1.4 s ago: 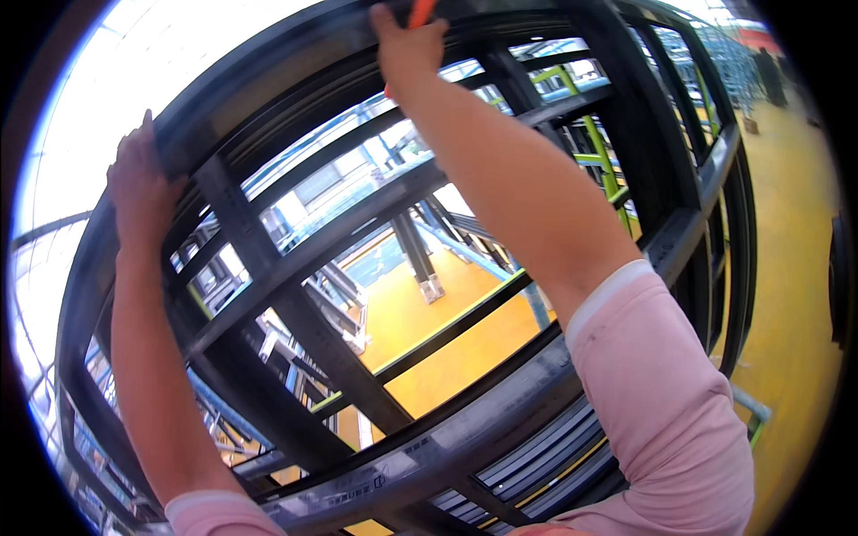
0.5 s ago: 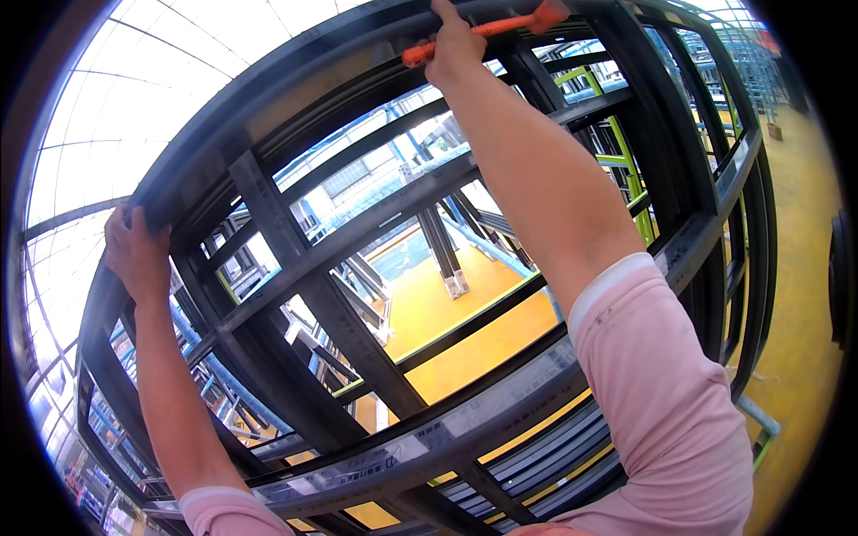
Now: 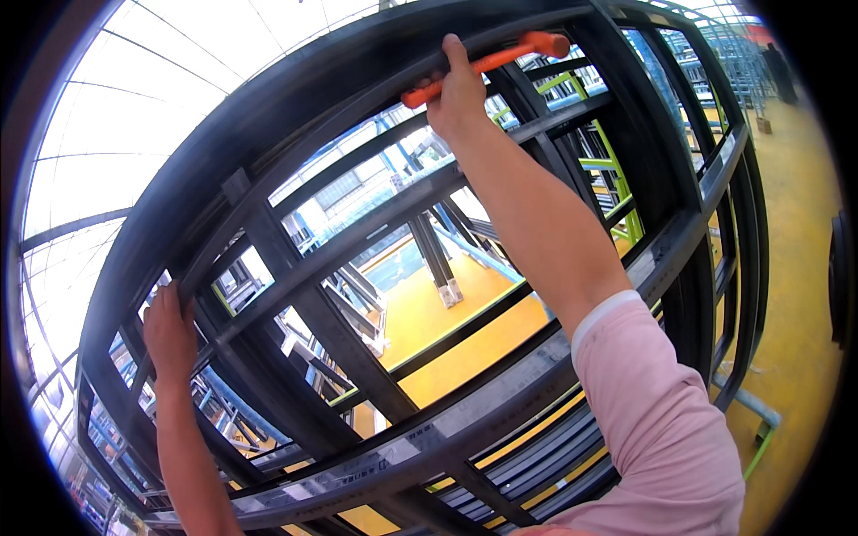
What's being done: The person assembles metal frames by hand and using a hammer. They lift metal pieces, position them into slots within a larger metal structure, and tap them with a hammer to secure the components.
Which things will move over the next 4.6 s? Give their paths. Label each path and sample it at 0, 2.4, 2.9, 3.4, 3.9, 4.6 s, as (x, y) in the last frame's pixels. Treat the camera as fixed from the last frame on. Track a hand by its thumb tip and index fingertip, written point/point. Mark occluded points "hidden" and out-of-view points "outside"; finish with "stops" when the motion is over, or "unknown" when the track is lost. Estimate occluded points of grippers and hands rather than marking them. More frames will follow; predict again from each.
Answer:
orange mallet: (493, 60) (439, 42) (588, 71) (627, 56) (605, 66) (586, 50)
long dark metal strip: (315, 134) (309, 82) (377, 46) (364, 53) (377, 48) (393, 34)
left hand: (182, 301)/(175, 284) (289, 110)/(252, 105) (282, 103)/(237, 93) (272, 100)/(233, 91) (279, 100)/(237, 96) (291, 95)/(247, 89)
right hand: (448, 37)/(443, 49) (400, 62)/(413, 63) (570, 54)/(554, 65) (635, 75)/(644, 72) (594, 64)/(590, 70) (553, 71)/(553, 64)

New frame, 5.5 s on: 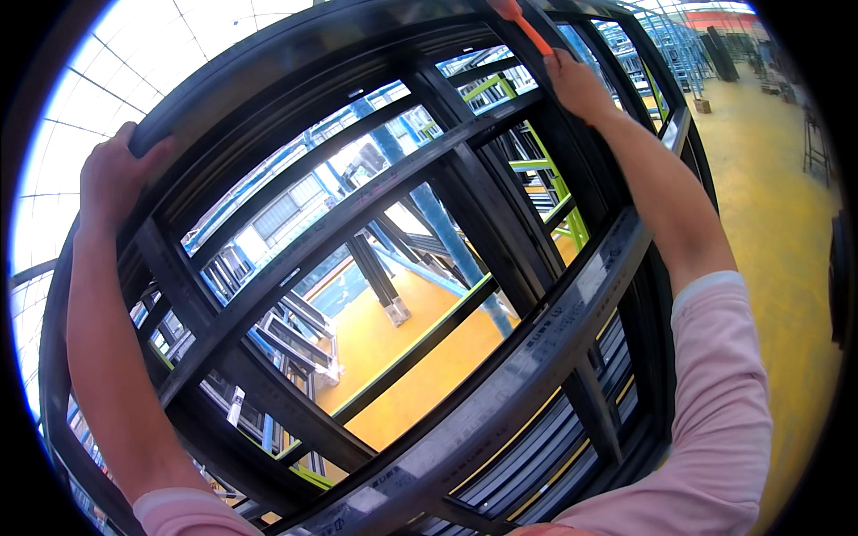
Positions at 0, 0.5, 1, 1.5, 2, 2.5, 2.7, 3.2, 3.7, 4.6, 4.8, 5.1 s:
orange mallet: (539, 43) (481, 35) (315, 133) (84, 281) (99, 296) (59, 400) (52, 388) (50, 425) hidden hidden hidden (104, 302)
long dark metal strip: (265, 67) (260, 57) (134, 173) (59, 362) (51, 424) (58, 420) (62, 426) (63, 455) (63, 455) (63, 455) (63, 455) (63, 335)
left hand: (167, 140)/(133, 141) (176, 137)/(137, 144) (126, 187)/(98, 168) (57, 355)/(44, 339) (58, 354)/(56, 344) (56, 346)/(48, 328) (58, 351)/(52, 334) (80, 462)/(70, 465) (97, 482)/(100, 486) (98, 484)/(100, 489) (102, 489)/(89, 489) (70, 377)/(47, 358)
right hand: (547, 58)/(553, 64) (457, 37)/(456, 46) (352, 177)/(353, 159) (98, 276)/(97, 248) (97, 291)/(99, 268) (49, 382)/(41, 370) (48, 377)/(45, 360) unknown

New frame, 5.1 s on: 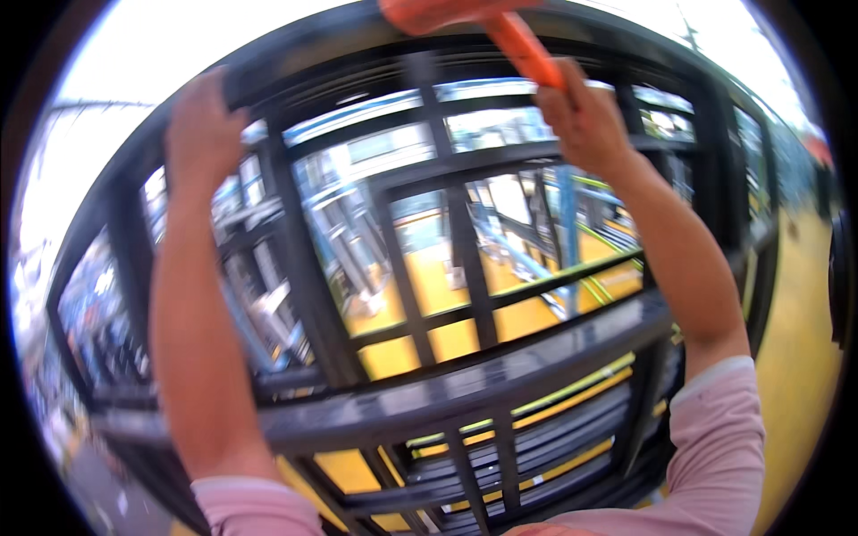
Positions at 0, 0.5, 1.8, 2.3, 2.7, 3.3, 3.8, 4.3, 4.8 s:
orange mallet: (523, 51) (727, 116) (728, 104) (727, 102) (731, 107) (703, 131) (746, 106) (727, 101) (770, 281)
long dark metal strip: (375, 29) (620, 36) (612, 34) (605, 32) (604, 28) (590, 29) (578, 27) (577, 23) (601, 53)
left hand: (231, 109)/(216, 70) (509, 27)/outside (528, 20)/outside (526, 18)/outside (531, 18)/outside (522, 17)/outside (517, 16)/outside (524, 16)/outside (582, 94)/(576, 59)
right hand: (529, 90)/(532, 69) (721, 123)/(726, 112) (728, 108)/(731, 91) (729, 104)/(732, 86) (730, 109)/(730, 96) (716, 141)/(719, 140) (743, 101)/(744, 95) (724, 104)/(725, 106) (762, 283)/(762, 286)

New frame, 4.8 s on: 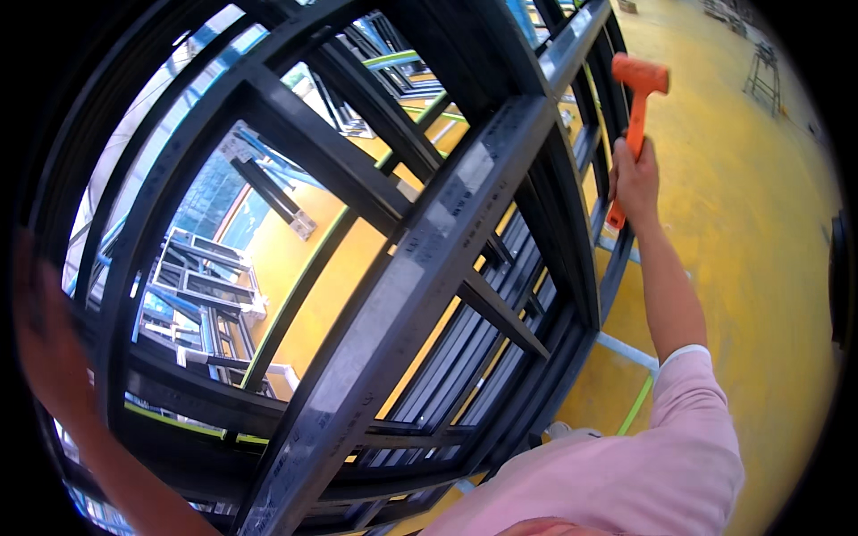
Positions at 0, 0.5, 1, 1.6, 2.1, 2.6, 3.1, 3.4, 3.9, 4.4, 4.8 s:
orange mallet: (635, 131) (580, 143) (589, 147) (572, 162) (624, 370) (568, 407) (425, 470) outside outside (524, 472) (588, 483)
left hand: (56, 283)/(26, 254) (335, 461)/(292, 429) (333, 454)/(291, 428) (336, 450)/(291, 424) (338, 440)/(311, 429) (347, 439)/(332, 431) outside outside outside outside outside
right hand: (619, 139)/(620, 141) (578, 138)/(577, 149) (582, 146)/(579, 157) (568, 160)/(571, 168) (608, 352)/(611, 357) (547, 369)/(550, 361) (422, 472)/(405, 463) outside outside (543, 478)/(528, 471) (677, 500)/(675, 498)

